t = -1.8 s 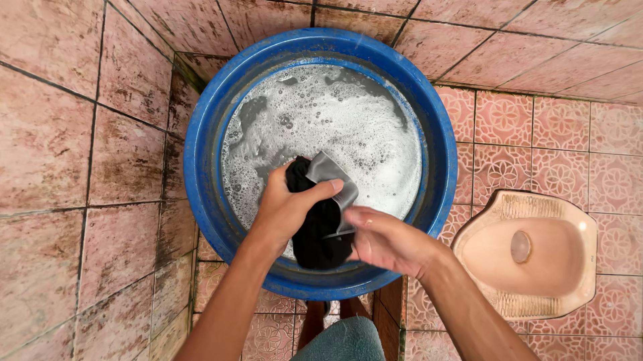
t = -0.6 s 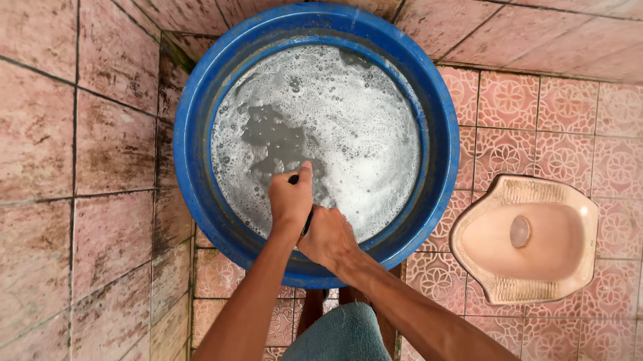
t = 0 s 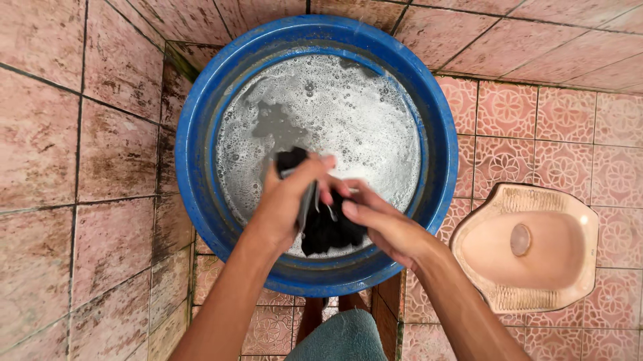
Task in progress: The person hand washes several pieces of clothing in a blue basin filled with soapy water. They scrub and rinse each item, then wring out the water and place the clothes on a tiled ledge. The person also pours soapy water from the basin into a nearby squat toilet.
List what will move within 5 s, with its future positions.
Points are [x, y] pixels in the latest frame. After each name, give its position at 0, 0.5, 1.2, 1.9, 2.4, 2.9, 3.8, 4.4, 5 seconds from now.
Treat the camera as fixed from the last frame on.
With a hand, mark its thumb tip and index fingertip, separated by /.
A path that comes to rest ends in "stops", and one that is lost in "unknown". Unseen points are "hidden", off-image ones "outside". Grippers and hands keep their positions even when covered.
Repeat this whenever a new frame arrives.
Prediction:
black boxer shorts with grey waistband: [321, 209] [344, 241] [306, 200] hidden hidden hidden hidden hidden hidden
left hand: [332, 158]/[323, 169] [370, 206]/[351, 202] [298, 151]/[299, 167] unknown
right hand: [350, 210]/[340, 189] [325, 270]/[319, 258] [301, 234]/[304, 197] unknown

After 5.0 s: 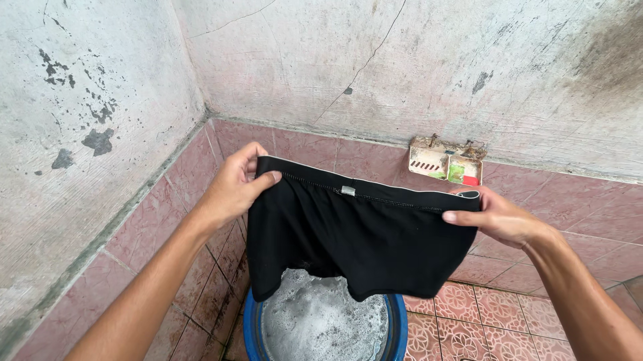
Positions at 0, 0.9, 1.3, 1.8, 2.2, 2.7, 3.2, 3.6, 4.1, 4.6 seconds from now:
black boxer shorts with grey waistband: [357, 233] [377, 245] [362, 237] [364, 207] [374, 219] [383, 261] [365, 306] [354, 315] [334, 305] [345, 278]
left hand: [280, 174]/[273, 170] [303, 197]/[319, 207] [366, 185]/[367, 187] [376, 247]/[355, 204] [363, 231]/[360, 215] [377, 242]/[368, 236] [367, 277]/[374, 272] [357, 240]/[349, 263] [332, 249]/[332, 267] [346, 235]/[343, 237]
right hand: [446, 219]/[438, 214] [443, 176]/[431, 181] [366, 208]/[369, 191] [382, 172]/[374, 157] [421, 212]/[417, 214] [375, 252]/[367, 241] [373, 308]/[343, 304] [332, 299]/[338, 287] [318, 292]/[328, 285] [349, 286]/[338, 281]

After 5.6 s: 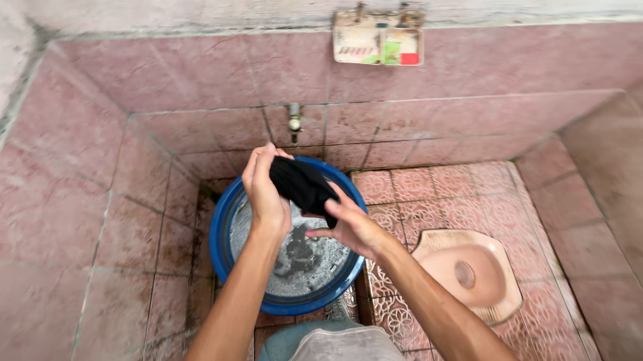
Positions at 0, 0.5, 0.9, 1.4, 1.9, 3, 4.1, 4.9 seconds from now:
black boxer shorts with grey waistband: [303, 188] [485, 298] outside outside outside hidden hidden hidden
blue plastic basin: [288, 237] [288, 237] [288, 237] [288, 237] [288, 237] [288, 237] [302, 235] [297, 242]
left hand: [271, 145]/[277, 155] [467, 329]/[475, 314] outside outside outside [233, 297]/[236, 285] [249, 290]/[249, 292] [253, 311]/[252, 317]
right hand: [330, 201]/[314, 178] [520, 294]/[490, 275] outside unknown

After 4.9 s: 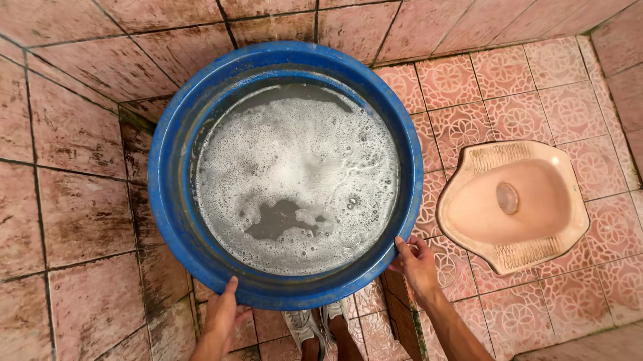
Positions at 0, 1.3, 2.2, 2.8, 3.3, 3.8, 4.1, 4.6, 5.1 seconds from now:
blue plastic basin: [285, 175] [306, 181] [311, 179] stops
yellow water dipper with handle: hidden hidden outside outside [396, 208] [347, 176] [337, 183] [364, 175] [500, 230]
left hand: [233, 280]/[235, 285] [247, 287]/[239, 289] outside [456, 213]/[454, 185] [259, 257]/[253, 234] [249, 252]/[240, 234] [239, 245]/[232, 226] [269, 226]/[264, 202] [402, 234]/[403, 209]
right hand: [398, 239]/[398, 241] [406, 236]/[406, 251] outside outside [421, 249]/[434, 240] [348, 210]/[363, 209] [343, 213]/[351, 218] [363, 229]/[373, 236] [488, 280]/[499, 291]

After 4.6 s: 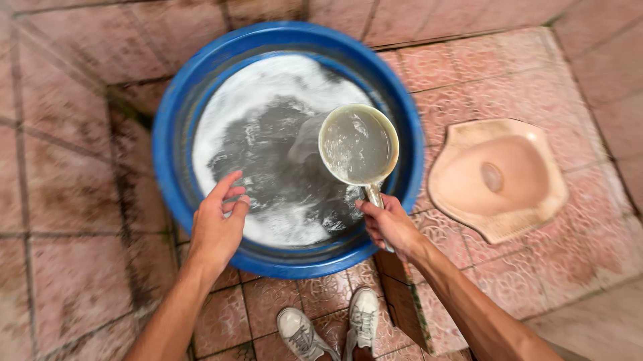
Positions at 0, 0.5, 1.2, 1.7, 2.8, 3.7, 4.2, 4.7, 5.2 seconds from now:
yellow water dipper with handle: [358, 145] [517, 209] [508, 245] [553, 252] [347, 159] [284, 174] [364, 156] [502, 218] [504, 245]
left hand: [246, 199]/[239, 171] [404, 205]/[405, 178] [405, 207]/[405, 186] [401, 207]/[399, 189] [250, 266]/[212, 218] [253, 265]/[224, 216] [253, 259]/[220, 206] [380, 205]/[361, 165] [403, 219]/[398, 185]
right hand: [357, 204]/[369, 212] [499, 262]/[513, 274] [506, 265]/[504, 265] [528, 260]/[524, 260] [371, 211]/[379, 195] [302, 219]/[299, 219] [370, 232]/[378, 230] [486, 273]/[488, 281] [510, 269]/[506, 271]

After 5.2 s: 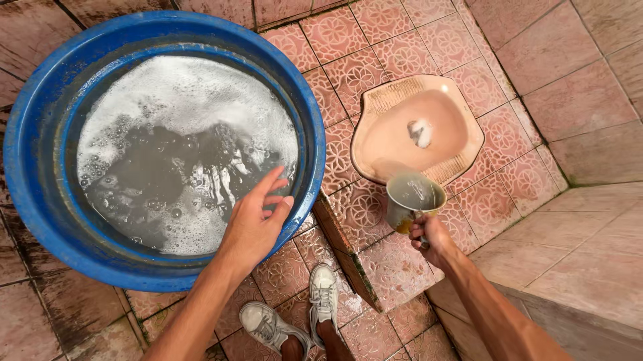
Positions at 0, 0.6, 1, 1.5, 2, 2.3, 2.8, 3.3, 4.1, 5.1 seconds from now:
yellow water dipper with handle: [414, 199] [444, 192] [472, 186] [464, 151] [257, 155] [228, 181] [213, 181] [306, 143] [412, 198] [454, 180]
left hand: [289, 200]/[281, 166] [282, 204]/[278, 174] [268, 210]/[264, 184] [181, 259]/[158, 231] [171, 291]/[114, 252] [170, 295]/[116, 251] [167, 294]/[119, 244] [172, 276]/[118, 235] [303, 208]/[294, 178] [284, 211]/[281, 187]
right hand: [423, 219]/[419, 222] [435, 206]/[433, 202] [440, 200]/[450, 204] [428, 201]/[443, 195] [284, 205]/[295, 193] [266, 218]/[268, 208] [239, 229]/[245, 232] [312, 220]/[321, 222] [416, 223]/[424, 226] [431, 205]/[437, 210]

